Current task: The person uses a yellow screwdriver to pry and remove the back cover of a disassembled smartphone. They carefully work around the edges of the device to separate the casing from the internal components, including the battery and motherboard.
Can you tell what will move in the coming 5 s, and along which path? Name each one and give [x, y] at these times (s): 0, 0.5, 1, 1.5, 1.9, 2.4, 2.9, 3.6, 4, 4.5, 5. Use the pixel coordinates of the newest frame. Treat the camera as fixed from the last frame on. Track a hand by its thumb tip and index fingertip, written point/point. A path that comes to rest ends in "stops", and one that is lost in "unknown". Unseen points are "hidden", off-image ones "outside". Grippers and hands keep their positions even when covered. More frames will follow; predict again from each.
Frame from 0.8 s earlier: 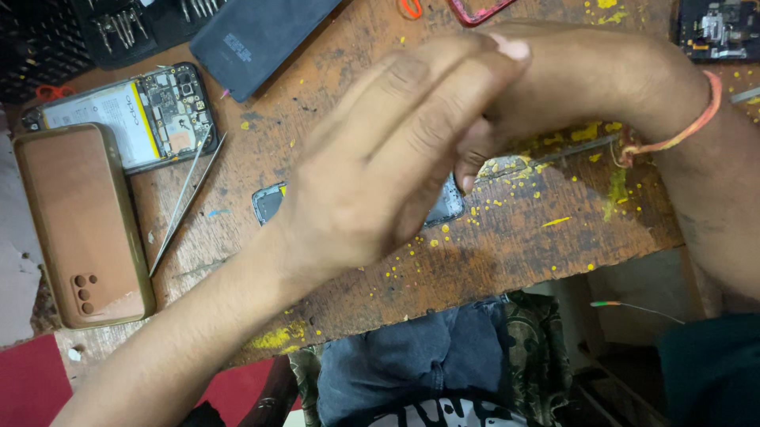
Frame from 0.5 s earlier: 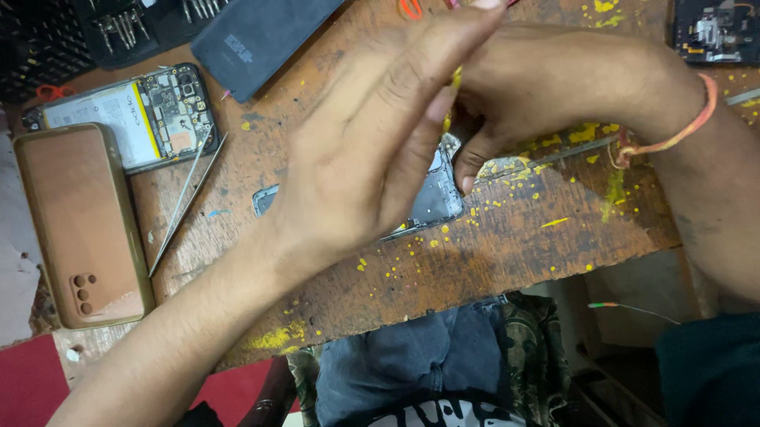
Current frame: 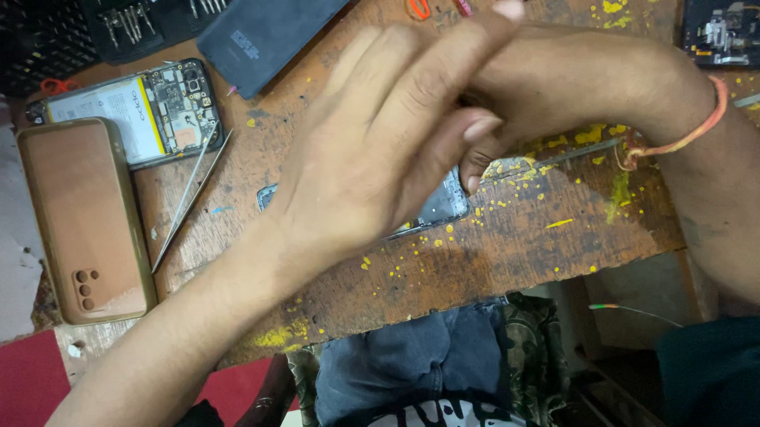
yellow screwdriver: hidden hidden hidden hidden hidden [436, 96] [427, 114] [260, 79] [335, 168] [358, 165] hidden
left hand: [473, 136]/[501, 34] [464, 139]/[494, 63] [452, 142]/[492, 69] [444, 129]/[471, 50] [462, 142]/[454, 71] [455, 139]/[436, 54] [458, 137]/[450, 48] [266, 106]/[213, 42] [320, 222]/[302, 147] [365, 184]/[325, 143] [422, 177]/[434, 121]
right hand: [459, 185]/[443, 147] [463, 174]/[432, 122] [467, 185]/[432, 122] [467, 181]/[444, 124] [464, 177]/[440, 129] [468, 181]/[461, 127] [473, 166]/[481, 119] [470, 185]/[412, 128] [476, 212]/[398, 133] [468, 211]/[400, 138] [461, 186]/[399, 128]

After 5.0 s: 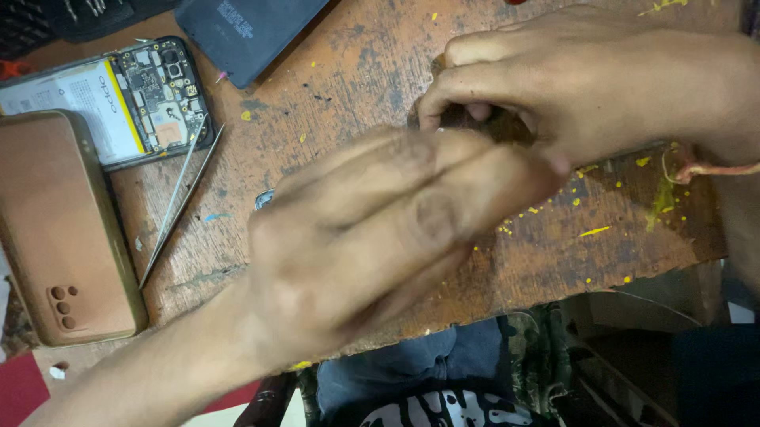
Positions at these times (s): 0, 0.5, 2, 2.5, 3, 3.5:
left hand: [505, 212]/[548, 152] [499, 193]/[498, 129] [465, 215]/[520, 138] [485, 211]/[521, 150] [466, 226]/[473, 180] [300, 128]/[189, 42]
right hand: [498, 189]/[428, 120] [501, 201]/[468, 125] [503, 203]/[471, 141] [502, 204]/[457, 125] [512, 193]/[465, 116] [510, 215]/[430, 122]

